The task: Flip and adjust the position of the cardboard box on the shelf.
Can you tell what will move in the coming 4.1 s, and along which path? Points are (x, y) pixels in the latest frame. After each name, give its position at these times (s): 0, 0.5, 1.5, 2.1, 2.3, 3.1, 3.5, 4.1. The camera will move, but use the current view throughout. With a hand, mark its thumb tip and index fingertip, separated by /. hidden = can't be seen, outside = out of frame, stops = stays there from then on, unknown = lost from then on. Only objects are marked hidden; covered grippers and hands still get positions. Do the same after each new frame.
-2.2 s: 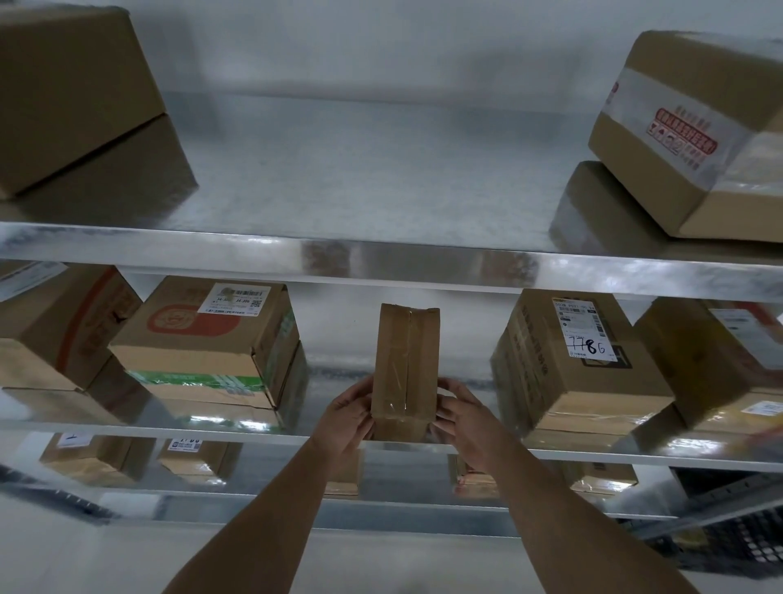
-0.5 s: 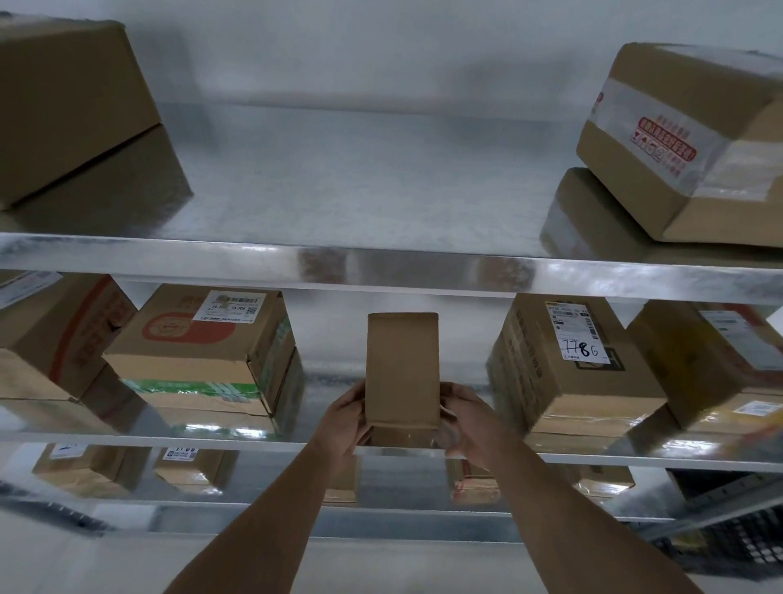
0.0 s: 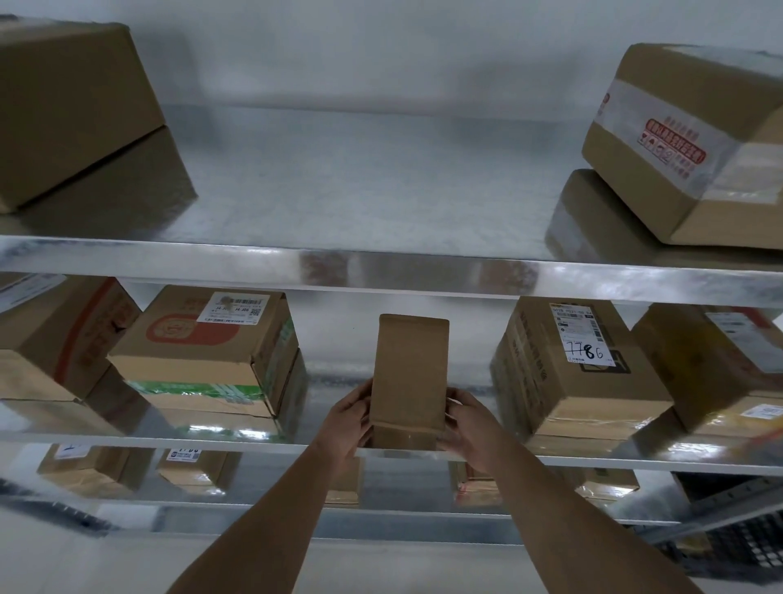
left hand: (365, 406)/(378, 385) (366, 395)/(379, 388) (376, 367)/(394, 366) (376, 366)/(393, 363) (368, 362)/(387, 360) (369, 374)/(386, 352) (368, 374)/(382, 352) (367, 351)/(383, 355)
right hand: (441, 409)/(432, 397) (445, 409)/(432, 398) (444, 373)/(431, 368) (440, 373)/(430, 365) (444, 361)/(431, 360) (441, 387)/(429, 367) (438, 388)/(426, 368) (443, 355)/(430, 357)

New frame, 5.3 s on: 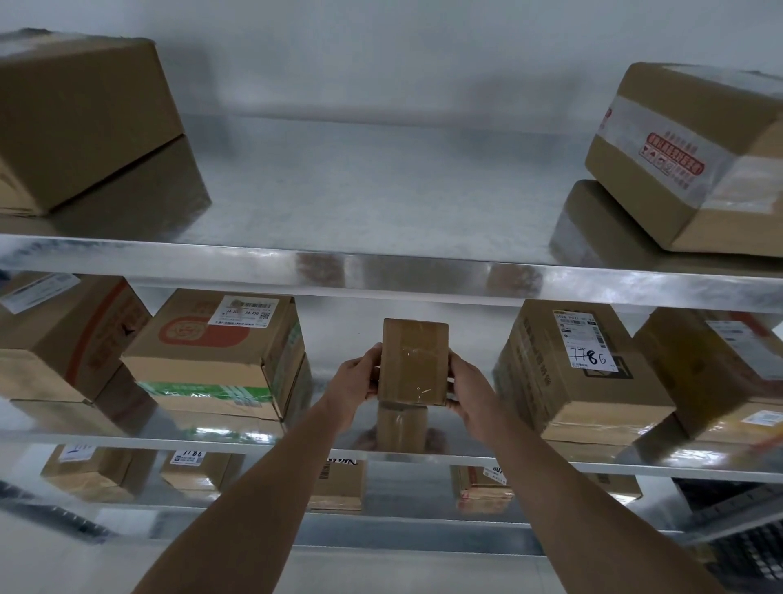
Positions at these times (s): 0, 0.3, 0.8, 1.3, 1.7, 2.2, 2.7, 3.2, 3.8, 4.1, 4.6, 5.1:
small narrow cardboard box marked 8825: (414, 363) (413, 366) (417, 370) (415, 371) (415, 375) (414, 376) (415, 377) (417, 372) (415, 378) stops
left hand: (379, 345)/(396, 364) (376, 343)/(397, 363) (382, 381)/(378, 372) (400, 369)/(398, 385) (412, 374)/(394, 388) (409, 377)/(396, 387) (407, 371)/(398, 386) (391, 372)/(390, 348) (411, 367)/(397, 374) (410, 371)/(395, 375) stops
right hand: (445, 353)/(426, 360) (444, 351)/(425, 356) (425, 364)/(438, 339) (421, 386)/(429, 371) (423, 378)/(428, 388) (423, 381)/(427, 388) (423, 379)/(428, 389) (435, 362)/(448, 358) (419, 374)/(429, 384) stops

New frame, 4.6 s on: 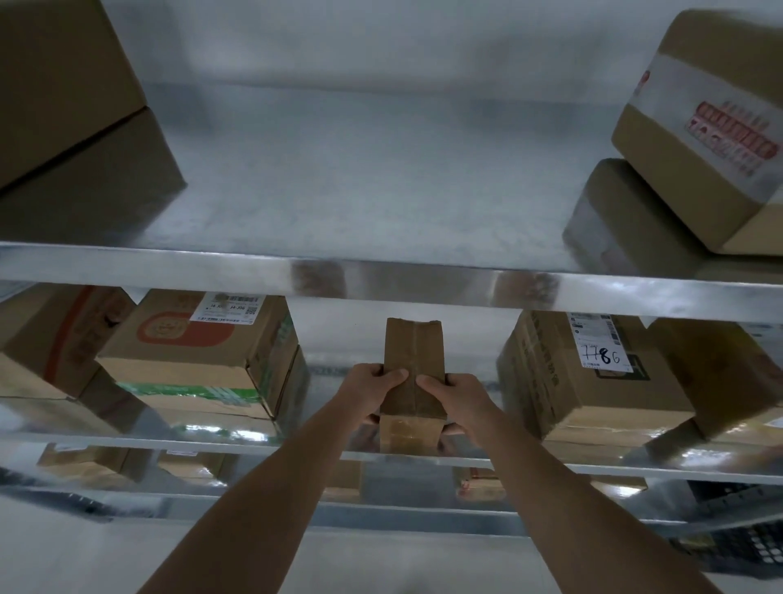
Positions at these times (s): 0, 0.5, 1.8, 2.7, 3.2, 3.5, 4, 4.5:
left hand: (403, 370)/(394, 374) (404, 366)/(394, 380) (406, 380)/(392, 385) (403, 382)/(388, 387) (407, 378)/(390, 378) (401, 373)/(374, 340) (401, 353)/(402, 374) (407, 370)/(396, 379)
right hand: (419, 375)/(426, 384) (419, 374)/(426, 385) (423, 387)/(430, 392) (418, 383)/(427, 390) (416, 382)/(432, 392) (451, 355)/(436, 377) (422, 375)/(430, 376) (418, 377)/(424, 383)

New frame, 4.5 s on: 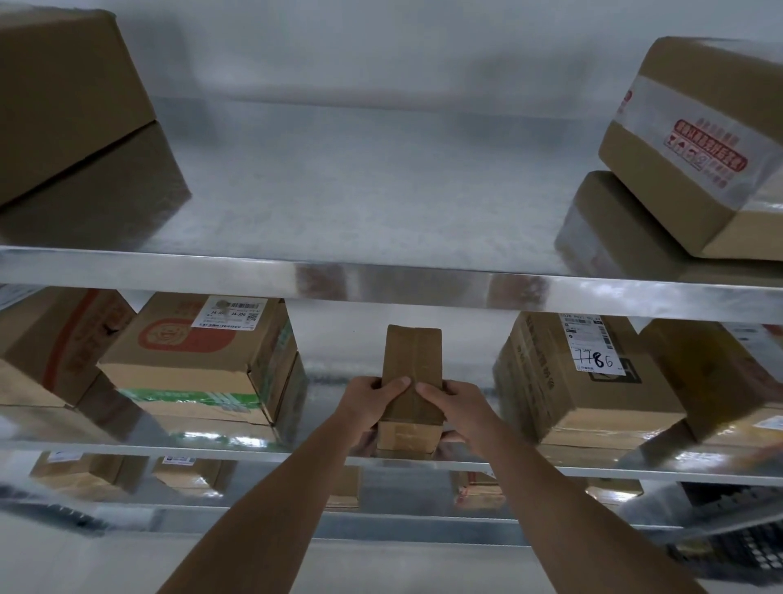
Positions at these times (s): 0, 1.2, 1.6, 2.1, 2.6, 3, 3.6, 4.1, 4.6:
small narrow cardboard box marked 8825: (412, 387) (412, 388) (406, 362) (402, 389) (400, 388) (400, 390) (399, 388) (400, 388) (407, 373)
left hand: (406, 375)/(395, 385) (409, 374)/(395, 360) (369, 300)/(388, 337) (399, 362)/(382, 373) (396, 367)/(383, 376) (396, 368)/(386, 375) (394, 368)/(385, 376) (357, 339)/(367, 375) (364, 371)/(379, 386)
right hand: (416, 381)/(422, 387) (415, 379)/(426, 374) (448, 312)/(430, 334) (408, 361)/(419, 370) (405, 365)/(413, 371) (407, 368)/(412, 370) (405, 365)/(413, 369) (453, 363)/(434, 387) (436, 377)/(425, 390)

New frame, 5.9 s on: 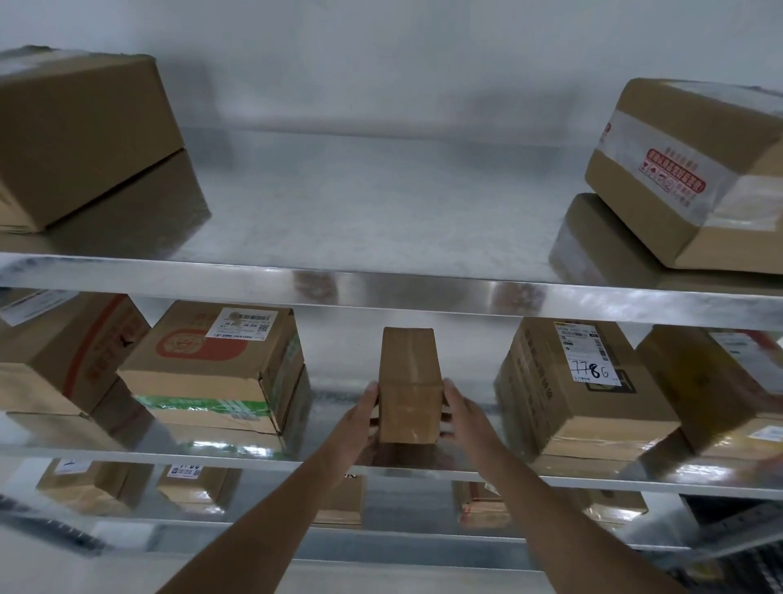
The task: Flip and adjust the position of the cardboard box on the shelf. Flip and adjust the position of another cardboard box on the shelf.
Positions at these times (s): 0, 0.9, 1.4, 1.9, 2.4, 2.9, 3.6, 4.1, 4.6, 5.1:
left hand: (379, 383)/(396, 400) (395, 358)/(382, 380) (406, 373)/(389, 383) (404, 372)/(392, 381) (405, 360)/(376, 341) (395, 417)/(383, 394) (386, 400)/(395, 389) (384, 387)/(393, 382) (309, 347)/(309, 332) (134, 327)/(137, 311)
right hand: (441, 378)/(421, 396) (417, 362)/(429, 383) (411, 372)/(425, 378) (413, 372)/(423, 379) (413, 353)/(423, 367) (408, 387)/(405, 360) (429, 393)/(430, 391) (428, 387)/(429, 388) (423, 364)/(450, 352) (266, 344)/(279, 370)

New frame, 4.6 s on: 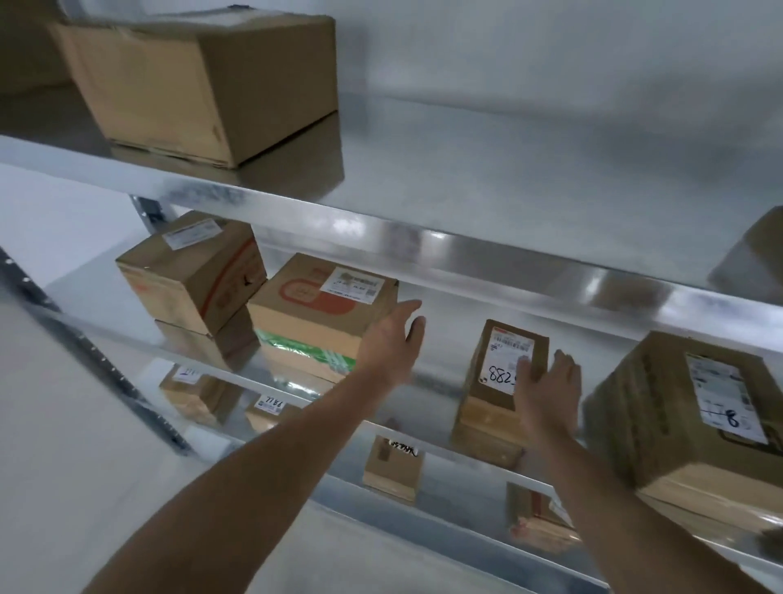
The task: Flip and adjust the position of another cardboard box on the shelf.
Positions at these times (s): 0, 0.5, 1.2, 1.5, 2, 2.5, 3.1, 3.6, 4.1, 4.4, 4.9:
cardboard box with green tape and red logo: (323, 318) (317, 319) (315, 313) (311, 307) (310, 312) (311, 314) (328, 314) (325, 318) (322, 321) stops
left hand: (419, 318)/(418, 304) (268, 267)/(270, 254) (262, 307)/(272, 306) (251, 324)/(269, 290) (252, 318)/(267, 289) (248, 320)/(262, 290) (261, 312)/(275, 295) (272, 291)/(294, 299) (268, 289)/(291, 298) (256, 278)/(290, 295) (254, 308)/(277, 304)
right hand: (523, 362)/(554, 356) (374, 307)/(379, 334) (341, 325)/(341, 323) (333, 331)/(343, 313) (328, 331)/(341, 317) (328, 335)/(354, 329) (351, 311)/(403, 328) (364, 307)/(355, 311) (367, 319)/(357, 317) (366, 328)/(357, 319) (338, 317)/(402, 328)

